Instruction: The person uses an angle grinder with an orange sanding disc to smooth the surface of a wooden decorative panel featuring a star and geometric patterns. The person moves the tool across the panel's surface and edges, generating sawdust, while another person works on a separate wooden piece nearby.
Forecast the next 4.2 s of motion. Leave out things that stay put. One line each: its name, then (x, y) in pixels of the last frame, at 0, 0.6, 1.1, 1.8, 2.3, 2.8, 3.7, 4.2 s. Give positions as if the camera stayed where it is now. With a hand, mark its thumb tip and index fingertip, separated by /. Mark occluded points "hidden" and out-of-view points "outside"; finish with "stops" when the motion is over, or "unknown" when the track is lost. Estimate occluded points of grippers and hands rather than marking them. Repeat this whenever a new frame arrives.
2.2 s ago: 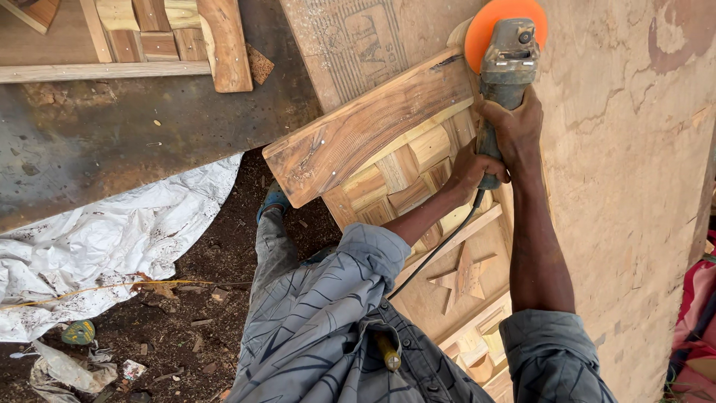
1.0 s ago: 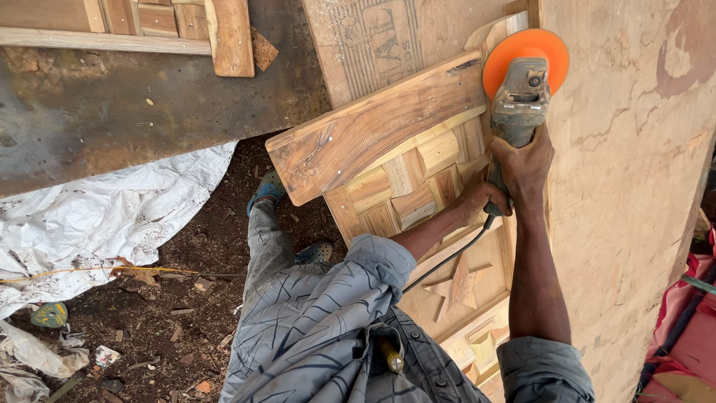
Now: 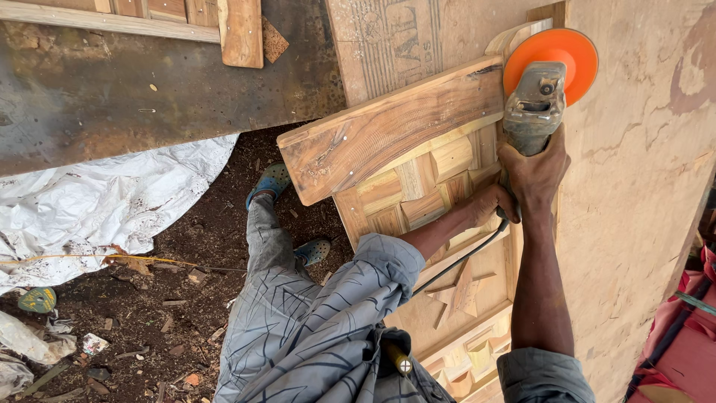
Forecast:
angle grinder with orange sanding disc: (534, 116) (522, 114) (522, 116) (520, 115) (514, 112) (520, 107) (521, 243) (518, 117)
left hand: (516, 216)/(516, 210) (511, 215)/(516, 204) (512, 215)/(514, 203) (506, 213)/(510, 199) (506, 215)/(513, 195) (507, 216)/(517, 188) (499, 317)/(492, 272) (465, 182)/(467, 176)
right hand: (505, 147)/(528, 126) (497, 146)/(521, 128) (495, 145)/(519, 121) (489, 145)/(514, 118) (482, 145)/(507, 117) (492, 143)/(515, 115) (507, 265)/(507, 250) (523, 134)/(514, 123)

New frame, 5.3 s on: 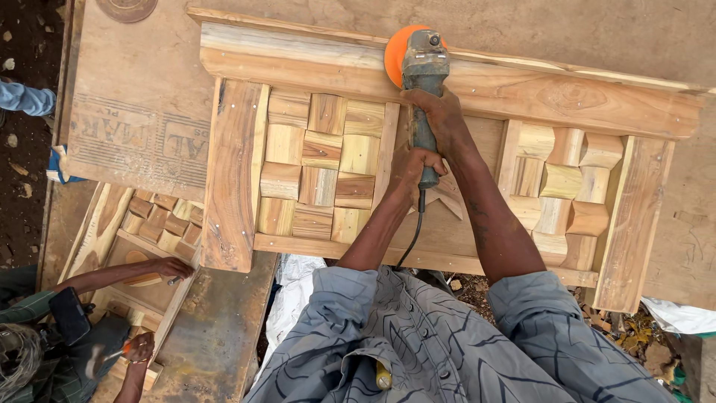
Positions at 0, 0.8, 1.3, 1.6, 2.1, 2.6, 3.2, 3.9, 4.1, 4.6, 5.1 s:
angle grinder with orange sanding disc: (424, 83) (435, 76) (219, 64) (262, 59) (466, 75) (664, 123) (588, 124) (493, 101) (578, 109) (691, 145) (496, 118)
left hand: (438, 158)/(441, 169) (443, 143)/(447, 154) (263, 124)/(268, 130) (297, 126)/(298, 131) (462, 147)/(461, 154) (633, 184)/(631, 193) (558, 181)/(562, 191) (489, 177)/(489, 178) (553, 179)/(556, 184) (641, 199)/(640, 208) (489, 190)/(492, 192)
right hand: (408, 92)/(413, 90) (422, 82)/(422, 90) (206, 75)/(219, 84) (247, 68)/(260, 77) (452, 80)/(451, 92) (659, 124)/(643, 135) (578, 125)/(569, 133) (487, 117)/(484, 112) (572, 118)/(561, 117) (694, 145)/(677, 148) (496, 137)/(495, 126)

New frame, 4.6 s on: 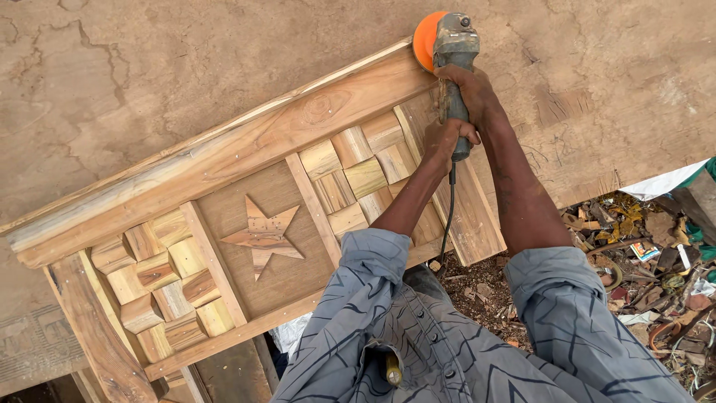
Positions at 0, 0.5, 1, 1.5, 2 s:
angle grinder with orange sanding disc: (453, 63) (275, 160) (324, 141) (222, 189) (54, 281)
left hand: (465, 128)/(469, 136) (327, 211)/(332, 210) (363, 193)/(367, 194) (270, 235)/(277, 241) (125, 299)/(129, 300)
right hand: (439, 70)/(440, 75) (272, 183)/(286, 163) (309, 153)/(319, 153) (210, 208)/(226, 206) (43, 303)/(63, 293)

